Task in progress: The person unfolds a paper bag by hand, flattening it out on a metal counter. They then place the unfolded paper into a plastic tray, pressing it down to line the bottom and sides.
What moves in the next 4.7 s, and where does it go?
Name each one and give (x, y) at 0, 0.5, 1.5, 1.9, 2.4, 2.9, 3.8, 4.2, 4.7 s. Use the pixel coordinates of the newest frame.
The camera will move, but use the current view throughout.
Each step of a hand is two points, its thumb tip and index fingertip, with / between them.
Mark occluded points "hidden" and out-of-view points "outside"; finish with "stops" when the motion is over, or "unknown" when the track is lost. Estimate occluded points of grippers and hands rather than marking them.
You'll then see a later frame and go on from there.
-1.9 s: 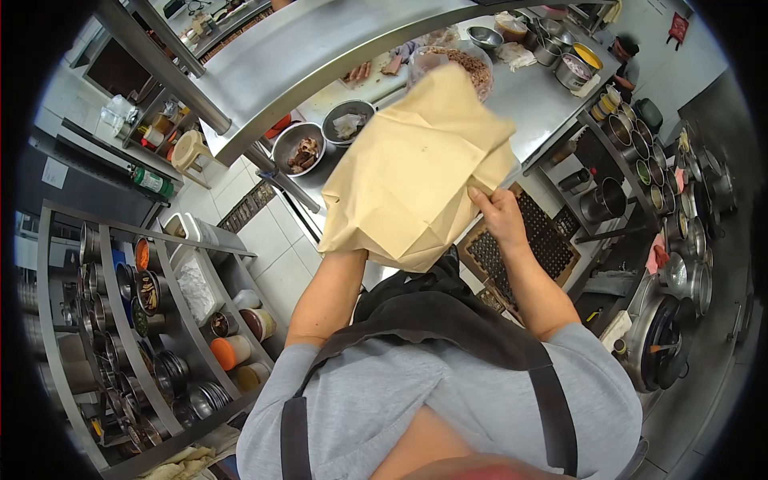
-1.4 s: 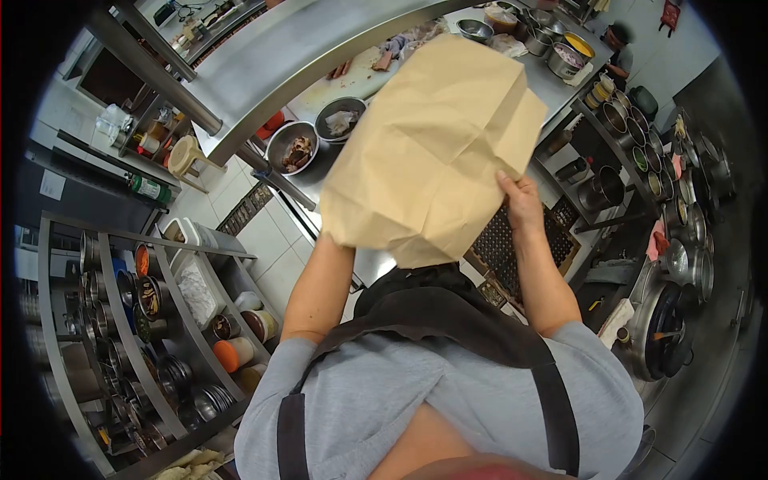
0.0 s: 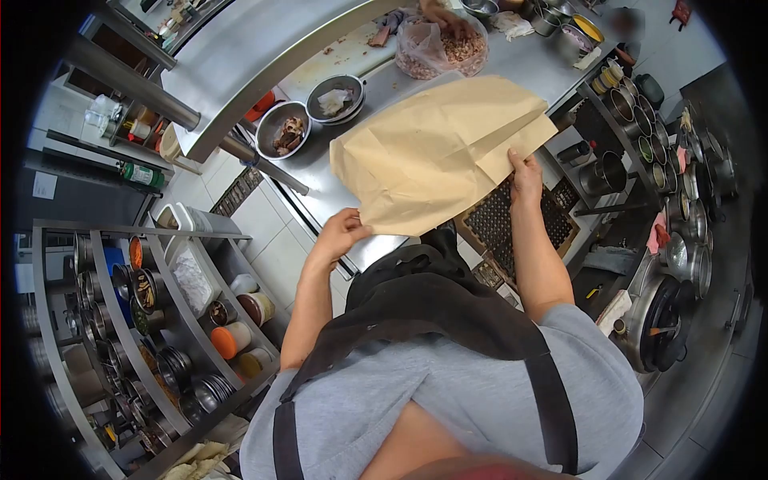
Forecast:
brown paper bag: (438, 156) (481, 118) (507, 127) (489, 99) (499, 125) (472, 159) (495, 118) (502, 96) (487, 121)
left hand: (369, 230)/(365, 216) (392, 83)/(391, 65) (407, 82)/(413, 68) (331, 3)/(327, 9) (404, 70)/(401, 73) (399, 69)/(390, 68) (376, 50)/(393, 50) (349, 22)/(350, 7) (316, 23)/(311, 5)
right hand: (510, 148)/(509, 143) (555, 151)/(551, 135) (590, 170)/(590, 151) (612, 156)/(611, 132) (588, 150)/(582, 139) (545, 196)/(539, 187) (612, 164)/(618, 153) (648, 96)/(627, 85) (636, 118)/(607, 116)

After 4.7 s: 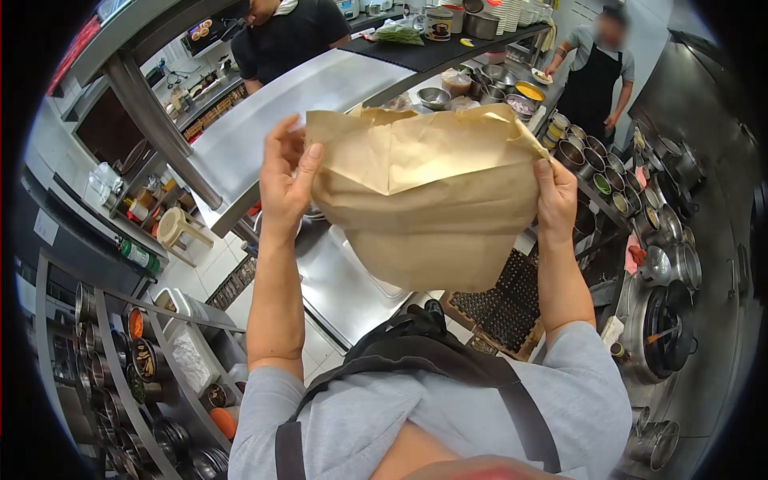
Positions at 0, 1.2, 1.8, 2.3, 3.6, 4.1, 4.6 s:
brown paper bag: (426, 192) (417, 196) (407, 178) (388, 187) (392, 204) (415, 198) (415, 213)
left hand: (315, 138)/(311, 125) (335, 167)/(321, 161) (286, 153)/(258, 89) (297, 143)/(305, 128) (304, 184)/(292, 148) (317, 201)/(312, 193) (309, 216)/(297, 211)
right hand: (540, 155)/(521, 164) (536, 156)/(521, 148) (531, 137)/(507, 144) (516, 137)/(515, 127) (506, 167)/(508, 147) (524, 191)/(516, 170) (518, 195)/(516, 184)

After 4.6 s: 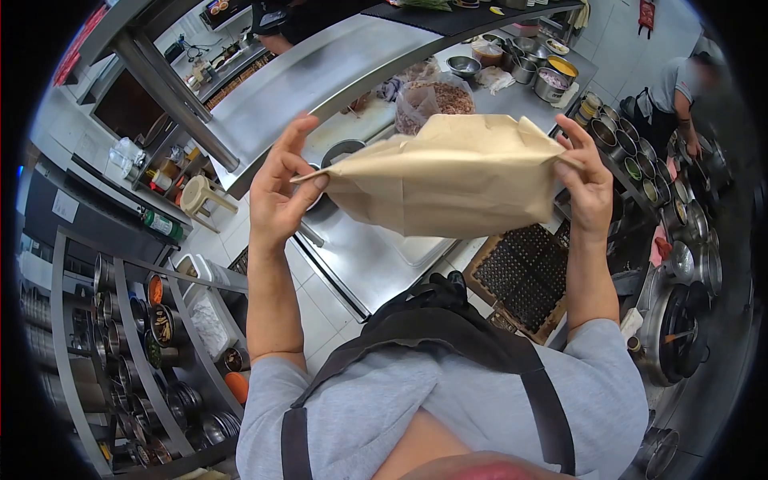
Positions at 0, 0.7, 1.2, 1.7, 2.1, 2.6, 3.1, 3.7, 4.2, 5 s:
brown paper bag: (438, 174) (457, 201) (458, 197) (442, 200) (430, 160) (448, 152) (435, 169) (431, 183) (428, 188) (433, 191)
left hand: (325, 174)/(312, 169) (414, 182)/(420, 137) (425, 159)/(419, 156) (385, 195)/(384, 196) (359, 193)/(361, 182) (383, 173)/(377, 171) (385, 208)/(361, 204) (369, 221)/(338, 227) (345, 189)/(345, 202) (439, 200)/(429, 183)
right hand: (549, 164)/(547, 152) (465, 126)/(464, 103) (479, 145)/(477, 135) (510, 171)/(506, 174) (496, 148)/(490, 133) (516, 122)/(512, 113) (496, 130)/(491, 122) (483, 142)/(479, 134) (482, 144)/(478, 135) (478, 153)/(473, 146)

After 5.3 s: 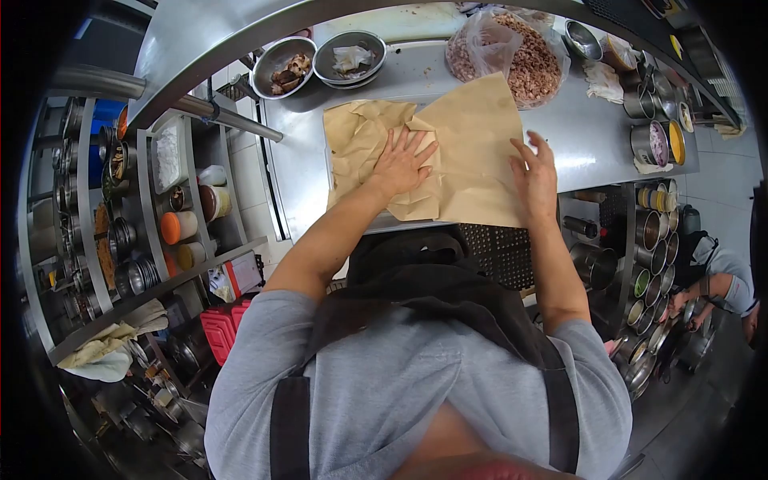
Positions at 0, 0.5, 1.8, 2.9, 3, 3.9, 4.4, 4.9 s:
brown paper bag: (434, 158) (414, 160) (414, 160) (420, 165) (420, 163) (414, 169) stops
left hand: (430, 166)/(435, 140) (408, 194)/(409, 152) (372, 134)/(380, 119) (382, 213)/(400, 165) (383, 213)/(401, 165) (349, 165)/(343, 147) (397, 175)/(385, 137) (395, 178)/(399, 139)
right hand: (515, 156)/(514, 142) (431, 150)/(428, 124) (438, 159)/(442, 125) (460, 214)/(464, 212) (428, 191)/(424, 181) (446, 148)/(466, 124) (448, 147)/(469, 122) (460, 155)/(462, 141)

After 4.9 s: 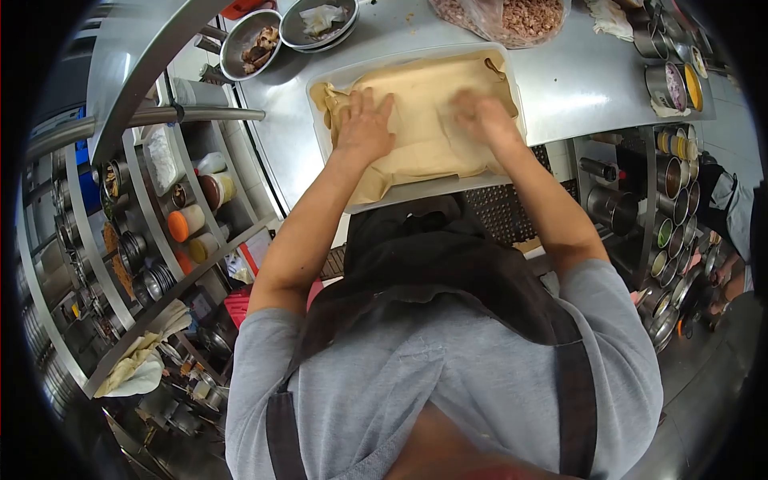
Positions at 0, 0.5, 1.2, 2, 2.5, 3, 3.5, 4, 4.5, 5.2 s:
brown paper bag: (415, 125) (418, 119) (434, 110) (413, 113) (424, 119) stops
left hand: (391, 137)/(389, 94) (406, 181)/(412, 123) (409, 182)/(412, 122) (502, 155)/(504, 126) (420, 124)/(414, 91) (401, 140)/(399, 91) (413, 173)/(437, 121) (479, 105)/(485, 77) (456, 110)/(464, 85) (365, 179)/(371, 120)
right hand: (459, 104)/(460, 88) (464, 182)/(476, 180) (503, 160)/(507, 161) (509, 139)/(529, 143) (522, 138)/(531, 137) (520, 138)/(530, 131) (518, 137)/(529, 125) (515, 138)/(528, 120) stops

